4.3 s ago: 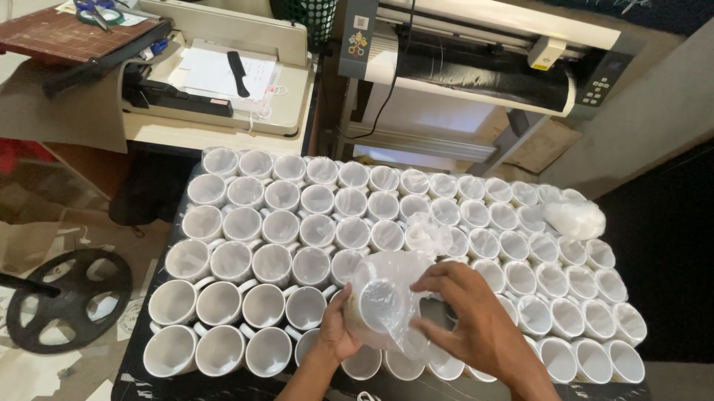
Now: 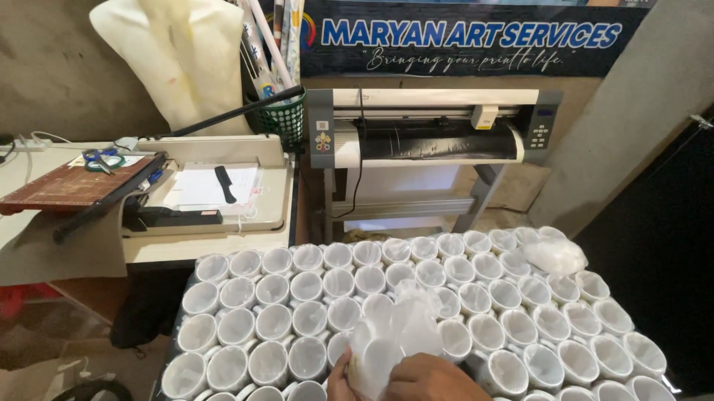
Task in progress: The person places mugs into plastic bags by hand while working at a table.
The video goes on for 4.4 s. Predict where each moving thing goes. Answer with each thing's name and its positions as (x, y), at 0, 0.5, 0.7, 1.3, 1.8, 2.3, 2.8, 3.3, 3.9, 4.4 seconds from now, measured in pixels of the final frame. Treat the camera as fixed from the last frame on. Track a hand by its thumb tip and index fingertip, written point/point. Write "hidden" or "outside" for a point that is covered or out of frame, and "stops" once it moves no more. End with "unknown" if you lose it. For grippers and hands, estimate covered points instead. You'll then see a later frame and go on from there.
white mug with yellow print: hidden (386, 385) (381, 381) (368, 363) (368, 336) (377, 356) (368, 363) (358, 347) (372, 336) (467, 359)
thin clear plastic bag: (390, 340) (393, 377) (394, 367) (388, 346) (365, 322) (376, 332) (366, 352) (355, 343) (371, 337) (463, 359)
right hand: (412, 399)/(417, 394) (392, 350)/(388, 323) (432, 326)/(432, 314) (428, 339)/(425, 304) (379, 292)/(377, 296) (369, 343)/(374, 311) (364, 341)/(372, 339) (365, 366)/(373, 348) (376, 342)/(392, 303) (473, 347)/(474, 326)

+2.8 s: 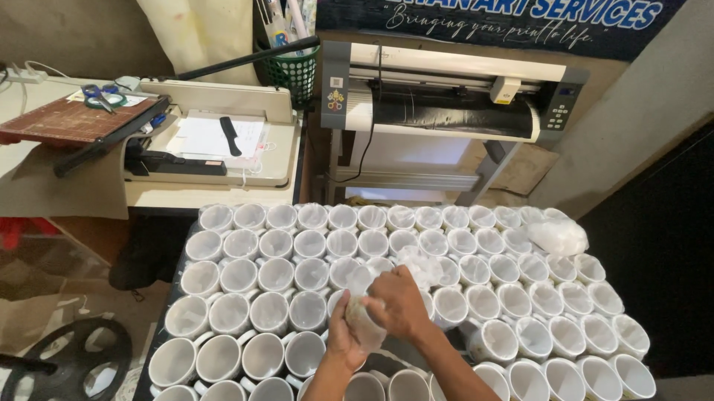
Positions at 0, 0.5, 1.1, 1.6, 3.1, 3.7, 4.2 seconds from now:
white mug with yellow print: (367, 316) (360, 300) (373, 291) (461, 319) (451, 339) stops
thin clear plastic bag: (366, 306) (357, 296) (371, 292) (457, 319) (448, 339) stops
crumpled bunch of plastic bags: (421, 267) (421, 267) (421, 267) (421, 267) (421, 267) (407, 263) (408, 263)
left hand: (343, 295)/(369, 295) (331, 285)/(356, 283) (351, 287)/(354, 268) (377, 334)/(374, 309) (369, 326)/(367, 306) (368, 326)/(366, 310) (374, 322)/(373, 301)
right hand: (365, 295)/(373, 294) (366, 317)/(375, 302) (378, 296)/(394, 262) (468, 308)/(470, 289) (416, 268)/(420, 255) (416, 254)/(418, 264) (422, 265)/(420, 263)

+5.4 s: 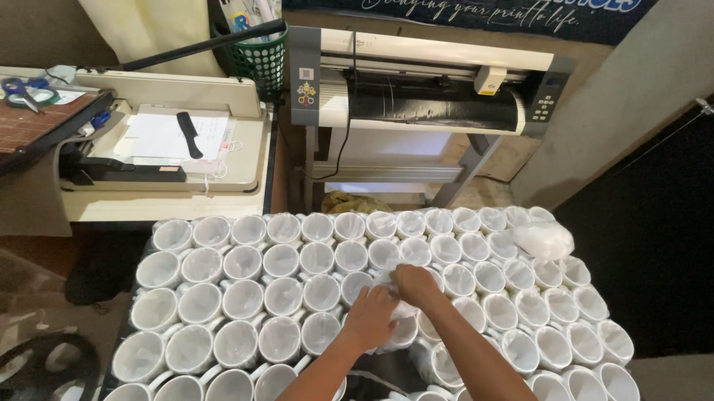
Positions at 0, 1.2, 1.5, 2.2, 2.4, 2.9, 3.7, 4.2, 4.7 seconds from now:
white mug with yellow print: hidden (332, 382) (332, 382) (332, 382) (332, 382) (332, 382) (335, 374) (345, 369) (350, 327)
thin clear plastic bag: hidden (414, 253) (386, 319) (366, 320) (369, 306) (343, 304) (327, 311) (320, 303) (336, 344)
crumpled bunch of plastic bags: (390, 292) (403, 295) (406, 292) (413, 286) stops
left hand: (397, 324)/(396, 301) (402, 307)/(388, 285) (371, 309)/(368, 295) (334, 326)/(328, 329) (334, 328)/(334, 327) (323, 306)/(308, 290) (295, 333)/(294, 295) (287, 329)/(285, 288) (309, 345)/(312, 297)
right hand: (402, 286)/(398, 281) (453, 227)/(446, 228) (412, 264)/(407, 265) (408, 281)/(404, 280) (392, 297)/(405, 293) (365, 333)/(357, 268) (346, 370)/(353, 347) (362, 350)/(368, 339) (384, 318)/(381, 297)

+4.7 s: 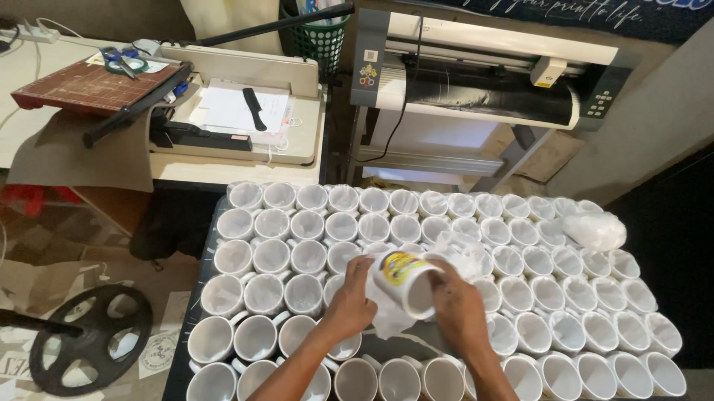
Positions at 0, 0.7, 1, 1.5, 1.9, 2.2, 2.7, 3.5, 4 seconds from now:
white mug with yellow print: (408, 282) (399, 261) (418, 265) (406, 300) (408, 295) (402, 291) (389, 298) (361, 304) (358, 305)
thin clear plastic bag: (388, 301) (394, 274) (420, 285) (415, 304) (428, 306) (425, 300) (413, 305) (377, 296) (381, 291)
left hand: (363, 300)/(368, 258) (401, 327)/(423, 300) (404, 343)/(421, 327) (393, 245)/(398, 244) (381, 253)/(395, 249) (375, 285)/(377, 262) (374, 273)/(391, 266) (336, 281)/(367, 279) (328, 284)/(358, 279)
right hand: (437, 279)/(434, 261) (414, 279)/(416, 256) (410, 287)/(432, 256) (417, 338)/(444, 304) (406, 349)/(434, 315) (420, 311)/(439, 279) (419, 294)/(404, 276) (405, 247)/(404, 239) (429, 266)/(431, 259)

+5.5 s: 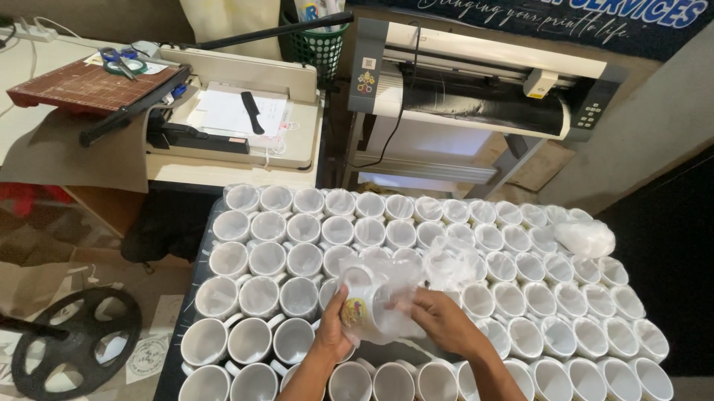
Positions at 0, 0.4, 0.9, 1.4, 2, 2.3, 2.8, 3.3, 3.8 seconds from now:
white mug with yellow print: (366, 309) (374, 305) (379, 304) (362, 310) (360, 313) (362, 310) (373, 316) (367, 313) (382, 314)
thin clear plastic bag: (384, 299) (392, 308) (405, 310) (378, 304) (373, 301) (372, 298) (372, 305) (376, 297) (383, 295)
left hand: (343, 286)/(364, 280) (353, 290)/(362, 277) (354, 290)/(367, 273) (335, 286)/(362, 283) (333, 290)/(360, 286) (336, 289)/(364, 286) (351, 298)/(380, 295) (342, 291)/(373, 288) (358, 290)/(389, 292)
right hand: (406, 314)/(396, 303) (386, 341)/(377, 315) (396, 336)/(389, 317) (440, 292)/(429, 275) (406, 282)/(403, 274) (387, 339)/(401, 271) (386, 292)/(383, 279) (432, 275)/(429, 260) (389, 289)/(384, 274)

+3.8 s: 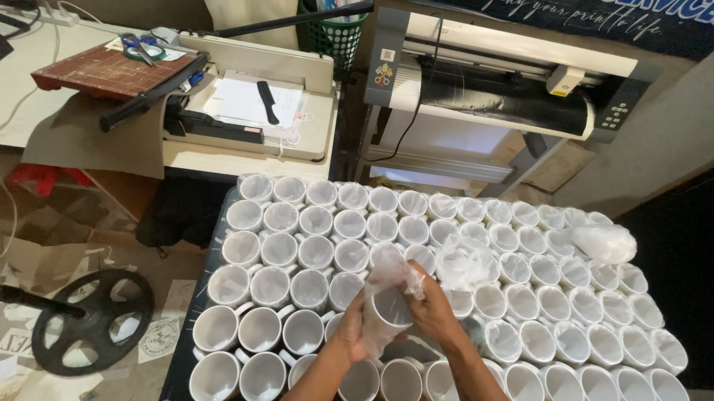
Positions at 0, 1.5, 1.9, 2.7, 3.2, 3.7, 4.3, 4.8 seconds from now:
white mug with yellow print: (388, 309) (372, 294) (375, 299) (458, 332) (453, 333) (468, 332) (462, 337) (462, 337)
thin clear plastic bag: (389, 290) (367, 296) (370, 298) (454, 330) (450, 333) (467, 332) (461, 337) (461, 337)
left hand: (364, 283)/(396, 287) (347, 275)/(370, 276) (350, 280)/(368, 274) (405, 325)/(405, 314) (448, 341)/(437, 323) (457, 337)/(448, 315) (443, 327)/(435, 313) (434, 318)/(429, 302)
right hand: (396, 284)/(391, 269) (373, 328)/(381, 303) (375, 316)/(392, 285) (457, 338)/(464, 304) (444, 346)/(459, 308) (469, 351)/(481, 311) (482, 278)/(477, 264) (451, 253)/(450, 249)

